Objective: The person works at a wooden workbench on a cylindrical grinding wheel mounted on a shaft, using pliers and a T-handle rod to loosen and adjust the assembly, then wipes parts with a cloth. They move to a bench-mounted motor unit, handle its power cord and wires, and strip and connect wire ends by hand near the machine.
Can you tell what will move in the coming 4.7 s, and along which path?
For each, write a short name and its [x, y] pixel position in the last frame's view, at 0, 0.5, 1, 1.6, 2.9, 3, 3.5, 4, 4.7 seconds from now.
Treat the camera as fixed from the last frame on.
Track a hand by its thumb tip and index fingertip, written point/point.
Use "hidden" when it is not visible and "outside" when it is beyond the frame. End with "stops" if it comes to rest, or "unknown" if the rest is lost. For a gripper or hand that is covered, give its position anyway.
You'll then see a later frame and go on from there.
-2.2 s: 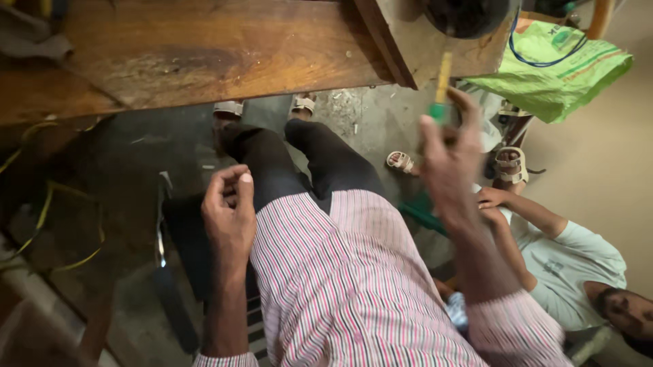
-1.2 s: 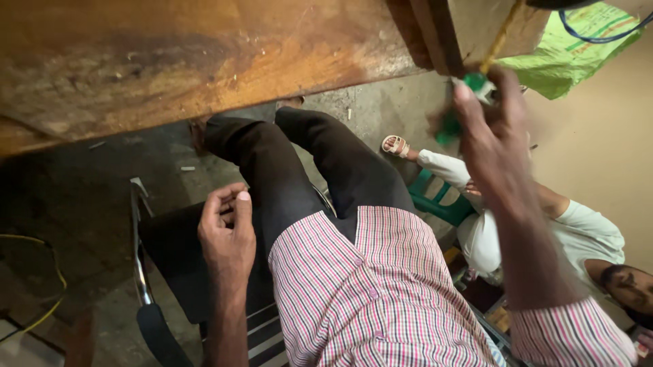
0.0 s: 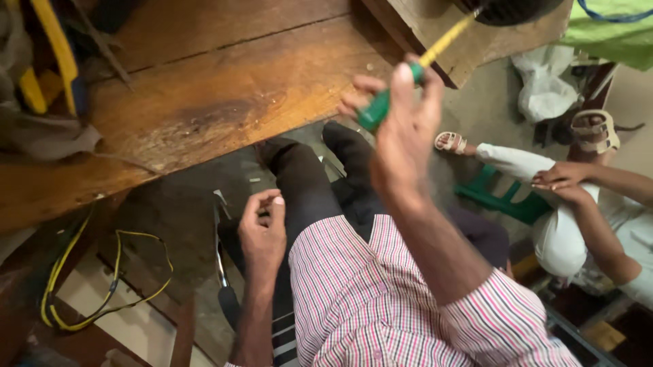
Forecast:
green-handled screwdriver with yellow shaft: [418, 66] [547, 80] [393, 191] [282, 36] outside stops
blue twisted power cord: [612, 17] [612, 17] [612, 17] [612, 17] outside outside outside outside outside
left hand: [279, 200]/[278, 194] [274, 202]/[273, 196] [349, 206]/[356, 203] [327, 31]/[300, 35] outside outside outside outside outside
right hand: [406, 69]/[402, 57] outside/[601, 14] [404, 224]/[395, 205] [488, 210]/[474, 204] outside outside [621, 73]/[634, 23] outside outside

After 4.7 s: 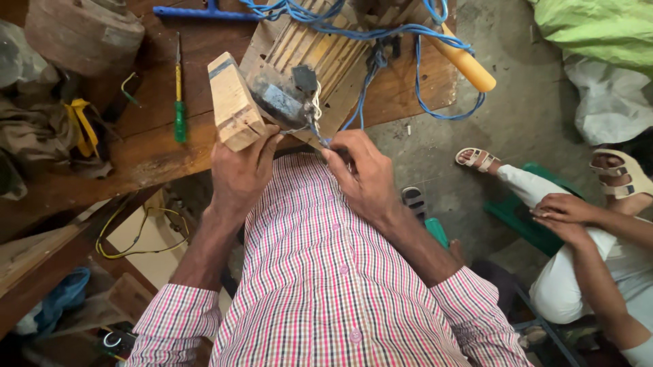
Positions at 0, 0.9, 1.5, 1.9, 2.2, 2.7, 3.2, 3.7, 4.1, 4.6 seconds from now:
wooden plank with taped-on white capacitor: [235, 102] [237, 59] [228, 35] [237, 42] stops
blue twisted power cord: [403, 30] [430, 32] [442, 38] [439, 31] [439, 31] [450, 37] [331, 175] [301, 178] [185, 228] [394, 185]
left hand: [278, 139]/[275, 130] [313, 91]/[294, 70] [298, 93]/[302, 59] [329, 121]/[319, 98] [319, 180]/[312, 166] [293, 195]/[283, 181] [286, 197]/[277, 185] [291, 169]/[300, 163] [180, 282]/[196, 262] [351, 341]/[353, 308]
right hand: [326, 153]/[332, 144] [336, 152]/[340, 142] [335, 152]/[342, 141] [373, 143]/[377, 125] [432, 82]/[454, 62] [461, 58]/[485, 19] [356, 214]/[350, 199] [330, 232]/[316, 197] [344, 233]/[342, 216] [376, 203]/[353, 196]

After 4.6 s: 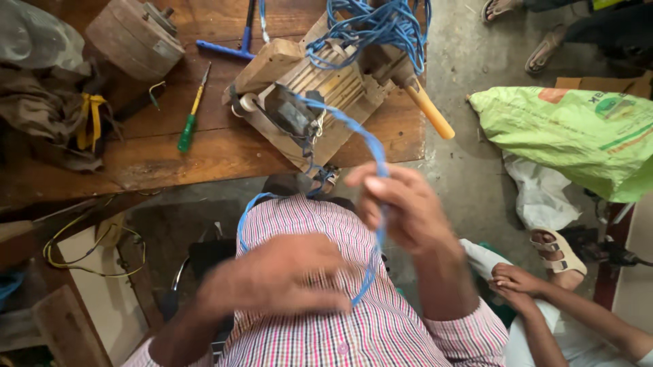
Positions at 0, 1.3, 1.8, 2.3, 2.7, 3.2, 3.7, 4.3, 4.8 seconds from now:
wooden plank with taped-on white capacitor: [265, 67] [202, 65] [200, 107] [199, 107] [190, 82] [272, 81] stops
blue twisted power cord: [381, 189] [270, 150] [293, 138] [367, 36] [458, 65] [411, 113] [377, 142] [386, 178] [379, 168]
left hand: [341, 299]/[343, 274] [215, 54]/[172, 39] [214, 99]/[175, 89] [216, 105]/[178, 93] [198, 86]/[155, 73] [285, 119]/[245, 89] [457, 201]/[457, 182] [455, 251]/[460, 237] [434, 248]/[430, 233]
right hand: [373, 179]/[353, 179] [266, 146]/[272, 143] [272, 73]/[275, 66] [406, 2]/[385, 17] outside [518, 158]/[494, 149] [418, 195]/[425, 181] [464, 229]/[462, 223] [446, 228]/[450, 227]

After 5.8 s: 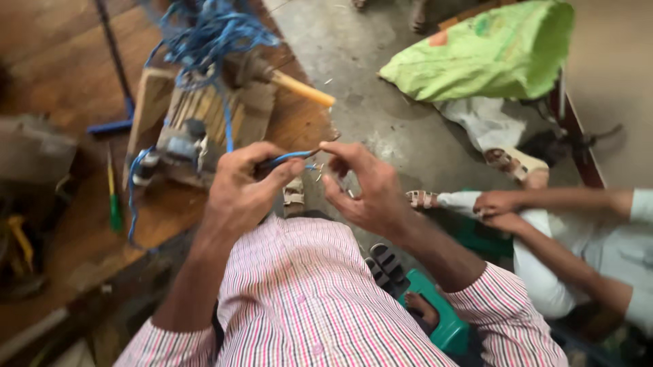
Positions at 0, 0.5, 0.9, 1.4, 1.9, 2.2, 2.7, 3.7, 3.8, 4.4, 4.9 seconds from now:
blue twisted power cord: [230, 138] [229, 138] [232, 141] [223, 143] [207, 133] [210, 129] [208, 127] [274, 128] [245, 106] stops
left hand: [300, 166]/[295, 166] [304, 162]/[298, 160] [311, 159]/[306, 157] [313, 167]/[298, 161] [309, 164]/[303, 159] [312, 160]/[307, 154] [301, 146]/[298, 139] [333, 187]/[312, 140] [311, 199]/[279, 158] [295, 178]/[278, 141] [231, 227]/[223, 227]
right hand: [330, 179]/[329, 151] [323, 164]/[321, 163] [325, 173]/[329, 161] [336, 168]/[328, 153] [328, 159]/[330, 176] [343, 169]/[338, 153] [338, 142]/[334, 143] [362, 218]/[356, 222] [352, 224]/[348, 227] [345, 227]/[341, 221] [357, 238]/[350, 238]

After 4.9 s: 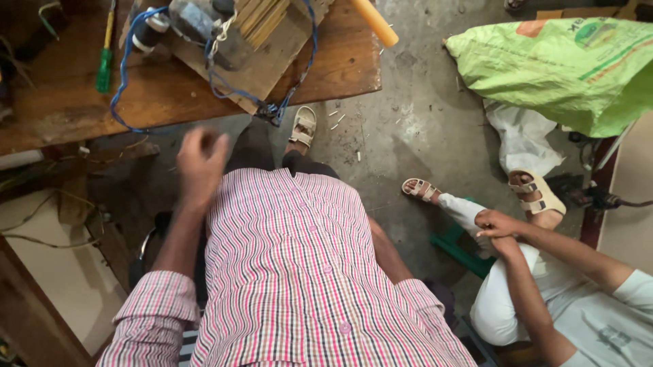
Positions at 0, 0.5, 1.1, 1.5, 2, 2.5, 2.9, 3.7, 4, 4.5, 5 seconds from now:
yellow and black cord with white plug: [31, 232] [31, 232] [31, 232] [31, 232] outside [89, 184] [85, 183] [187, 219] [128, 240] [123, 220] [175, 208]
left hand: [223, 141]/[214, 138] [206, 185]/[217, 166] [47, 220]/[37, 221] outside outside [91, 249]/[84, 241] [29, 166]/[90, 169] [137, 268]/[161, 263] [85, 191]/[107, 170] [17, 196]/[102, 182] [138, 211]/[164, 230]
right hand: [349, 204]/[342, 202] [336, 183]/[332, 181] [335, 183]/[335, 180] [299, 205]/[303, 202] [276, 243]/[278, 230] [129, 183]/[118, 196] [48, 239]/[69, 239] [194, 212]/[194, 195] [140, 260]/[142, 233] [135, 266]/[135, 246] [192, 204]/[185, 190]

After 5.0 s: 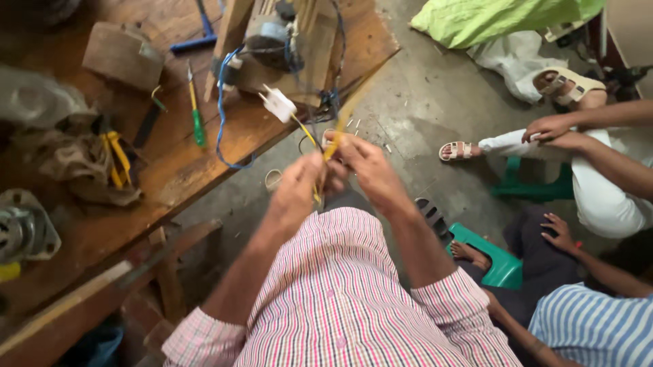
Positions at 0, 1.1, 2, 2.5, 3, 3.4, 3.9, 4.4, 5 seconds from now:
yellow and black cord with white plug: [322, 168] [384, 48] [381, 98] [366, 124] [371, 114] [363, 138] [338, 162] [347, 161] [346, 154]
left hand: [313, 158]/[334, 172] [299, 64]/[293, 66] unknown
right hand: [344, 143]/[329, 144] outside outside outside [414, 4]/[412, 5] [377, 113]/[370, 108] [380, 117]/[380, 117] [373, 115]/[372, 107] [367, 111]/[366, 105]

